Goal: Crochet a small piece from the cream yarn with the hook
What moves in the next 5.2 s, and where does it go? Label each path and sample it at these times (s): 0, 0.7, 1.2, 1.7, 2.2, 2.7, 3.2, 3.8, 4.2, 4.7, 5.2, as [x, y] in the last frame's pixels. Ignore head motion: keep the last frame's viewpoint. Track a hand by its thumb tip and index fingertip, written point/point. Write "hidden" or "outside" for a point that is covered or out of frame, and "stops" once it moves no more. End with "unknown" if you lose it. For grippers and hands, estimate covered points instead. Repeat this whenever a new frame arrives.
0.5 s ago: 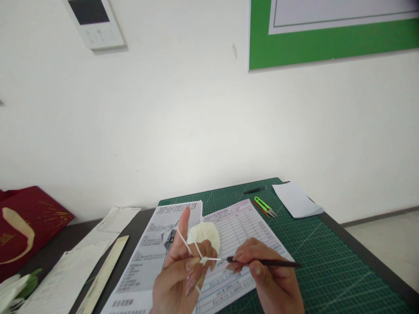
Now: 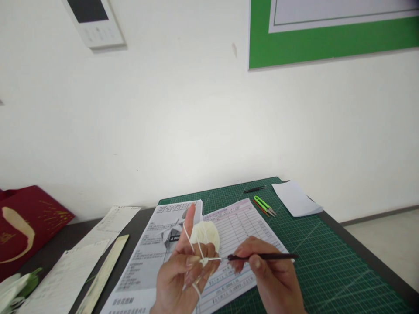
dark-handled crochet hook: [252, 257] [238, 242] [232, 267] [242, 260] [242, 249] [245, 249] [244, 246] [240, 241] [249, 264] [243, 252] [242, 243]
cream yarn crochet piece: [204, 261] [215, 250] [211, 248] [201, 251] [201, 252] [200, 255] [202, 256] [214, 252] [219, 250] [205, 247] [202, 248]
left hand: [195, 253]/[196, 208] [212, 250]/[197, 220] [209, 247]/[199, 214] [196, 250]/[194, 210] [196, 251]/[196, 210] [194, 255]/[197, 212] [198, 255]/[196, 211] [216, 260]/[203, 228] [215, 245]/[200, 216] [199, 250]/[211, 214] [197, 251]/[207, 214]
right hand: [253, 260]/[241, 257] [238, 237]/[229, 236] [230, 281]/[222, 267] [241, 263]/[235, 255] [244, 251]/[238, 244] [247, 250]/[243, 247] [247, 244]/[240, 241] [241, 234]/[232, 235] [236, 261]/[231, 249] [239, 255]/[235, 246] [244, 244]/[239, 239]

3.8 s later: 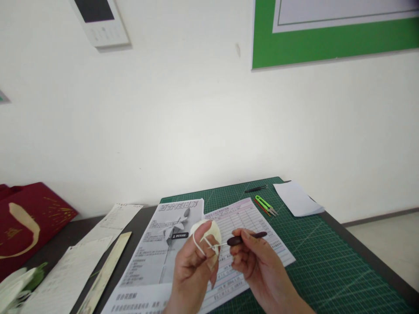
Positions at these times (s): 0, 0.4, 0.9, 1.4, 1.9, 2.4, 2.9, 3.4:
dark-handled crochet hook: [242, 239] [250, 261] [245, 249] [244, 241] [244, 239] [241, 233] [247, 240] [248, 272]
cream yarn crochet piece: [216, 249] [221, 247] [207, 244] [204, 245] [204, 249] [217, 246] [219, 244] [214, 248]
left hand: [218, 257]/[206, 225] [217, 242]/[203, 214] [201, 247]/[213, 212] [200, 247]/[210, 212] [199, 248]/[209, 217] [216, 250]/[221, 218] [220, 249]/[219, 221] [210, 251]/[212, 212]
right hand: [243, 232]/[234, 233] [238, 258]/[233, 247] [241, 252]/[237, 243] [246, 242]/[240, 237] [248, 235]/[241, 235] [243, 229]/[236, 230] [241, 238]/[235, 235] [235, 270]/[229, 257]

